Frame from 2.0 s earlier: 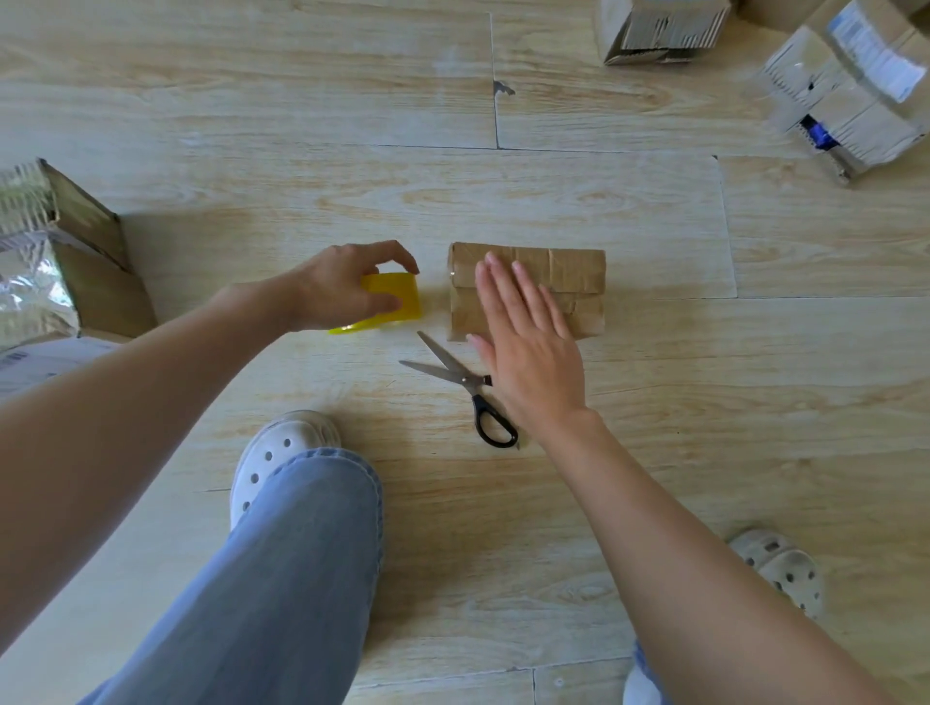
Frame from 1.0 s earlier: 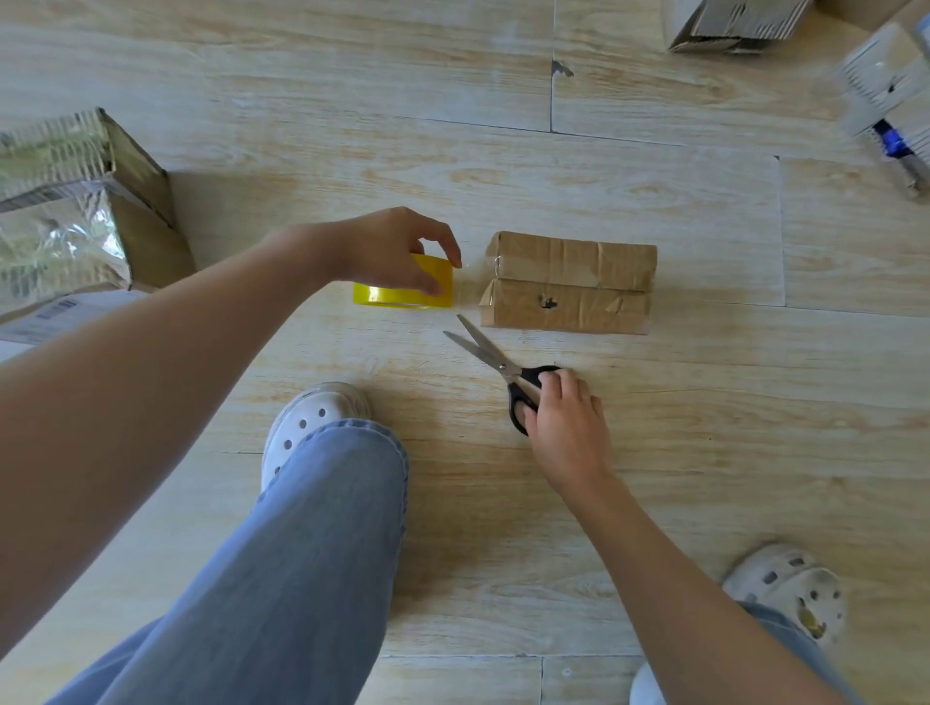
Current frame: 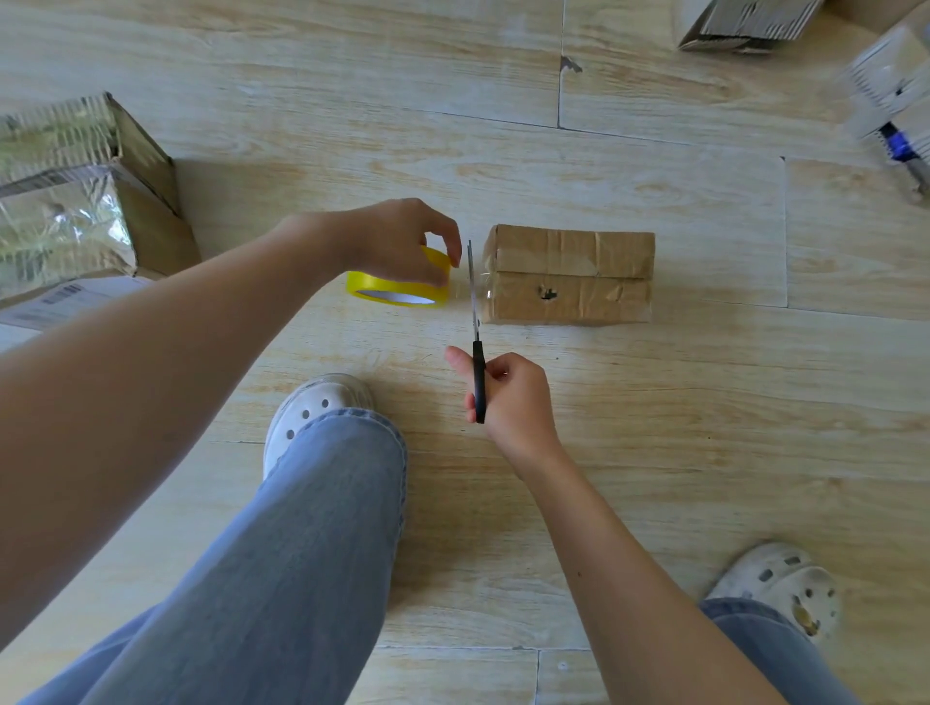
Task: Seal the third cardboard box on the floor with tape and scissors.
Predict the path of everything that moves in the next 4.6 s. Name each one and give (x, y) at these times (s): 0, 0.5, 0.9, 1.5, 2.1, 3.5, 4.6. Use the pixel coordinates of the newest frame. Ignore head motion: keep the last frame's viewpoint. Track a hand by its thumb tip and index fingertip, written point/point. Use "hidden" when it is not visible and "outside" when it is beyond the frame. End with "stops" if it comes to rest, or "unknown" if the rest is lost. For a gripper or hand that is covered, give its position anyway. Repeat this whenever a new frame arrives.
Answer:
small brown cardboard box: (568, 275) (554, 259) (587, 258) stops
yellow tape roll: (400, 282) (411, 278) (406, 272) (384, 289) (400, 276) (433, 274) (421, 262)
black-handled scissors: (477, 342) (479, 347) (464, 387) (444, 405) (467, 382) (492, 333) (492, 333)
left hand: (448, 273)/(464, 259) (510, 250)/(449, 240) (474, 214)/(426, 237) (407, 256)/(430, 244) (424, 249)/(448, 229) (469, 279)/(423, 279) (485, 263)/(419, 262)
right hand: (443, 347)/(477, 390) (443, 354)/(493, 374) (469, 395)/(497, 388) (464, 409)/(474, 397) (493, 392)/(503, 388) (499, 239)/(493, 262) (607, 245)/(600, 265)

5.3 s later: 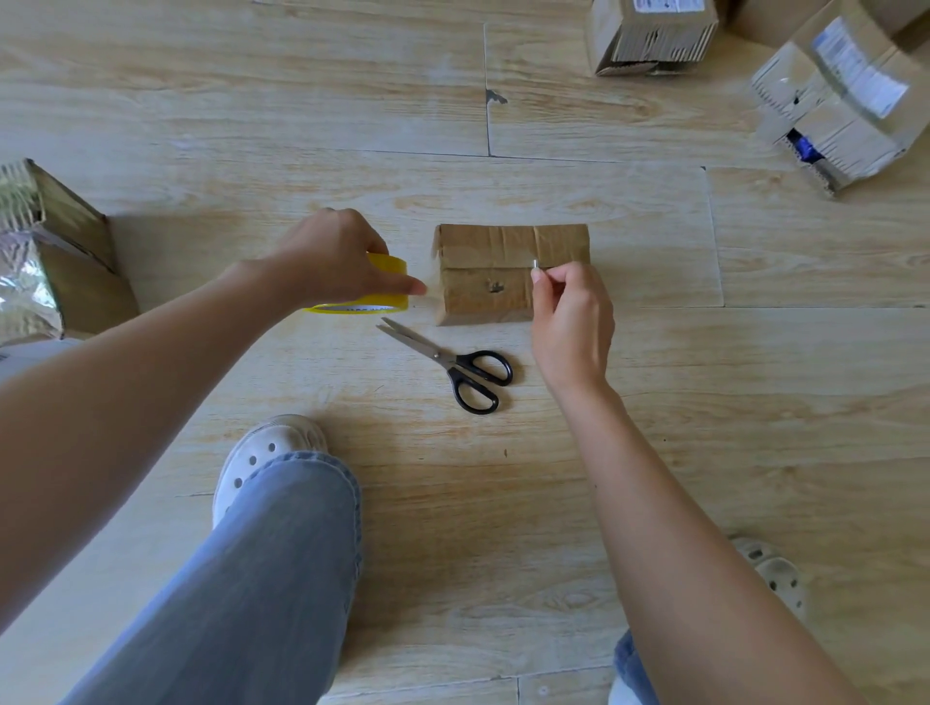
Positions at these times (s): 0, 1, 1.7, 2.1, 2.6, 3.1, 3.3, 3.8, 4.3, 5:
yellow tape roll: (363, 288) (429, 260) (430, 255) (420, 272) (406, 268) (406, 270) (408, 275) (407, 280) (393, 273) (407, 281)
black-handled scissors: (446, 359) (446, 359) (446, 359) (446, 359) (449, 361) (465, 378) (467, 393) (470, 320) (482, 319) (464, 345)
left hand: (429, 279)/(387, 272) (498, 261)/(452, 236) (498, 258)/(451, 236) (485, 241)/(437, 255) (451, 242)/(461, 245) (455, 246)/(462, 243) (456, 248)/(463, 247) (457, 254)/(458, 249) (436, 255)/(423, 248) (434, 286)/(467, 199)
right hand: (546, 270)/(545, 284) (601, 275)/(609, 286) (514, 310)/(540, 248) (546, 326)/(586, 252) (482, 379)/(492, 354) (464, 414)/(486, 402) (433, 415)/(470, 426) (442, 324)/(463, 361) (458, 326)/(483, 364) (436, 362)/(486, 380)

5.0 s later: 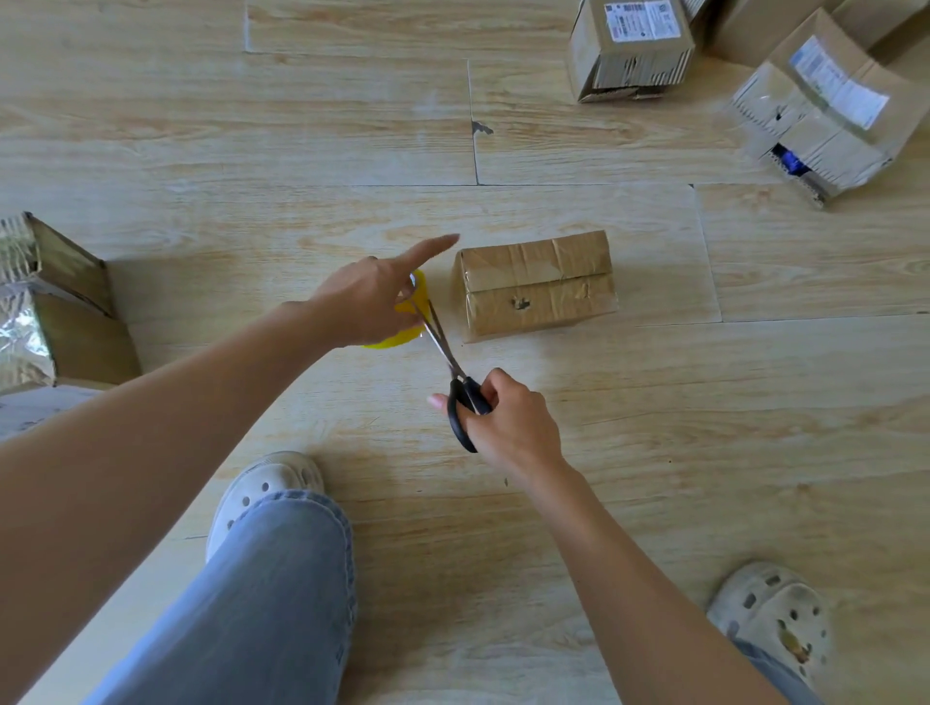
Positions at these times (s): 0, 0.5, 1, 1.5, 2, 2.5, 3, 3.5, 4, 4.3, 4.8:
yellow tape roll: (398, 313) (386, 305) (389, 306) (380, 307) stops
black-handled scissors: (458, 374) (482, 403) (473, 395) stops
left hand: (425, 316)/(454, 230) (421, 335)/(472, 243) (426, 346)/(472, 246) (426, 342)/(462, 243) (491, 266)/(480, 218) (476, 253)/(459, 209) (507, 314)/(506, 236) (506, 278)/(492, 225) (474, 247)/(458, 228) (469, 245)/(456, 236) (445, 255)/(460, 285)
right hand: (429, 393)/(481, 408) (484, 428)/(516, 411) (491, 323)/(515, 293) (467, 293)/(501, 248) (510, 259)/(616, 238) (570, 273)/(622, 256) (527, 309)/(571, 253) (527, 300)/(574, 259) (546, 253)/(619, 240) (590, 261)/(606, 256) (605, 270)/(593, 296)

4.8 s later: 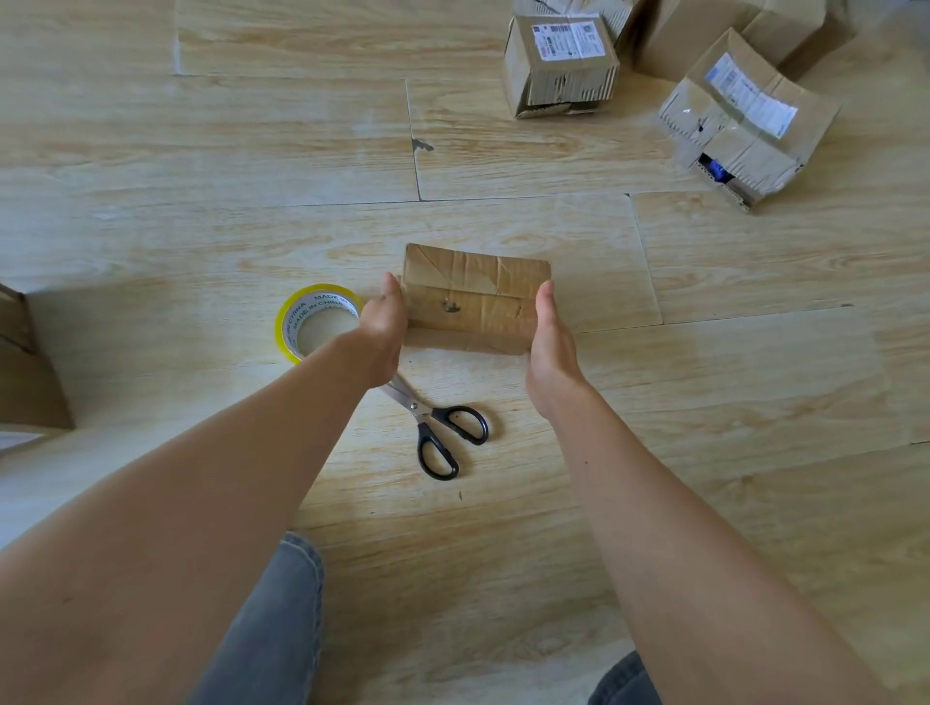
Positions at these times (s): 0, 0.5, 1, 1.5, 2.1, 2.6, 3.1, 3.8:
yellow tape roll: (320, 326) (320, 326) (320, 326) (321, 332) (323, 305) (319, 340) (333, 366) (294, 322)
left hand: (386, 272)/(406, 301) (462, 321)/(462, 260) (444, 313)/(391, 243) (324, 378)/(320, 358) (337, 355)/(314, 353) (328, 374)/(298, 371) (340, 385)/(331, 387) (339, 320)/(284, 327)
right hand: (541, 279)/(537, 305) (474, 320)/(486, 269) (471, 311)/(556, 264) (411, 371)/(406, 345) (378, 322)/(385, 307) (372, 346)/(368, 350) (375, 331)/(400, 333) (455, 286)/(453, 292)

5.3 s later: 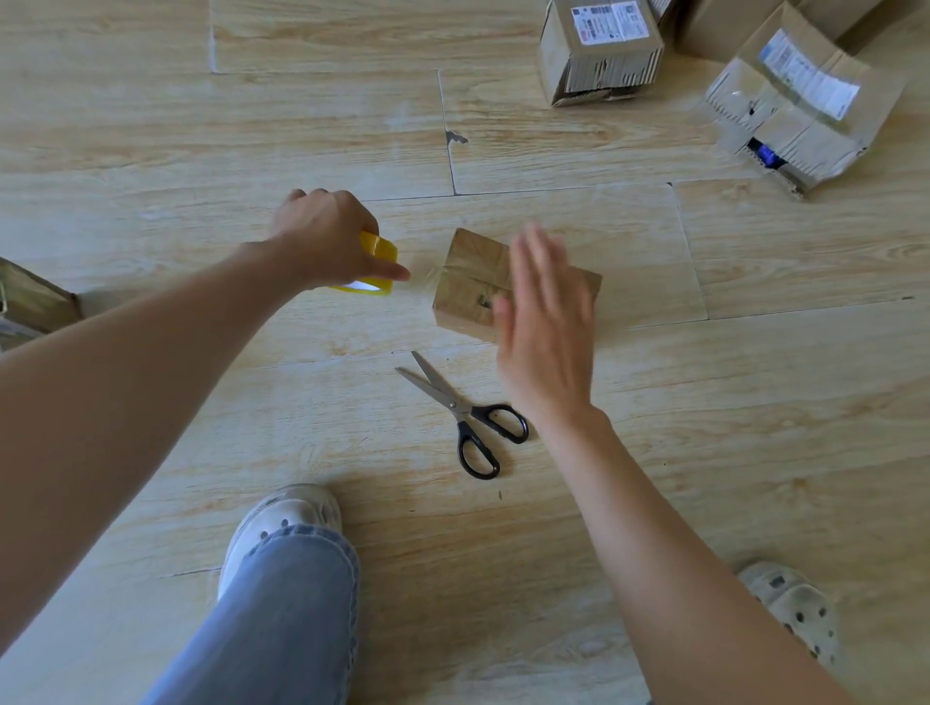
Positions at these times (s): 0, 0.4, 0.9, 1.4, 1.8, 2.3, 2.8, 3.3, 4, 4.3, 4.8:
small brown cardboard box: (504, 286) (514, 290) (486, 278) (479, 294) (493, 298) (520, 307) (540, 307) (554, 305) (483, 305) (502, 319) (498, 332)
yellow tape roll: (366, 266) (362, 271) (350, 273) (318, 240) (355, 257) (407, 274) (429, 288) (451, 293) (343, 260) (314, 270) (337, 305)
left hand: (417, 265)/(377, 243) (413, 270)/(371, 252) (355, 264)/(323, 270) (384, 222)/(357, 224) (424, 245)/(384, 248) (470, 262)/(434, 265) (509, 280)/(468, 278) (462, 290)/(457, 283) (371, 260)/(306, 251) (381, 271)/(318, 267) (402, 296)/(376, 297)
right hand: (500, 286)/(524, 224) (433, 333)/(481, 226) (462, 325)/(475, 219) (477, 337)/(517, 222) (496, 350)/(539, 233) (525, 361)/(572, 251) (512, 369)/(574, 220) (501, 348)/(529, 233) (489, 354)/(539, 246) (525, 372)/(573, 262) (528, 387)/(572, 291)

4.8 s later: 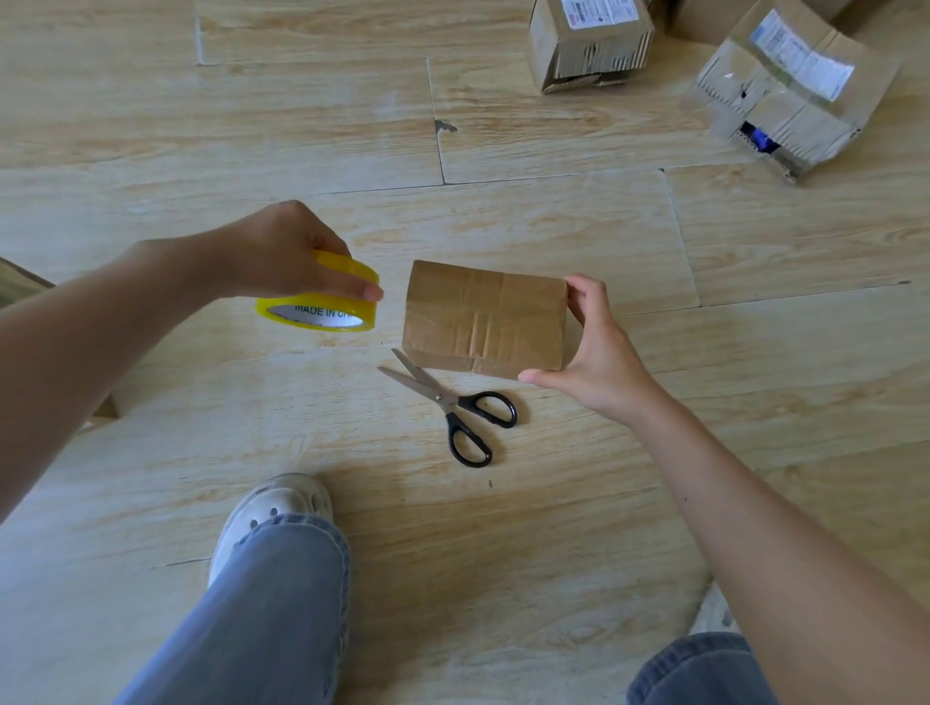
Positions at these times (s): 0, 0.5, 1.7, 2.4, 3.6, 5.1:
small brown cardboard box: (484, 320) (488, 320) (433, 297) (456, 306) (519, 316) (465, 304)
yellow tape roll: (320, 294) (337, 317) (260, 287) (282, 271) (349, 300) (390, 260)
left hand: (383, 283)/(360, 286) (396, 304)/(372, 303) (315, 279)/(282, 282) (321, 250)/(313, 250) (396, 280)/(389, 282) (451, 245)/(467, 216)
right hand: (516, 375)/(559, 278) (518, 377)/(559, 278) (440, 351)/(456, 229) (464, 356)/(502, 230) (538, 383)/(575, 259) (471, 344)/(529, 247)

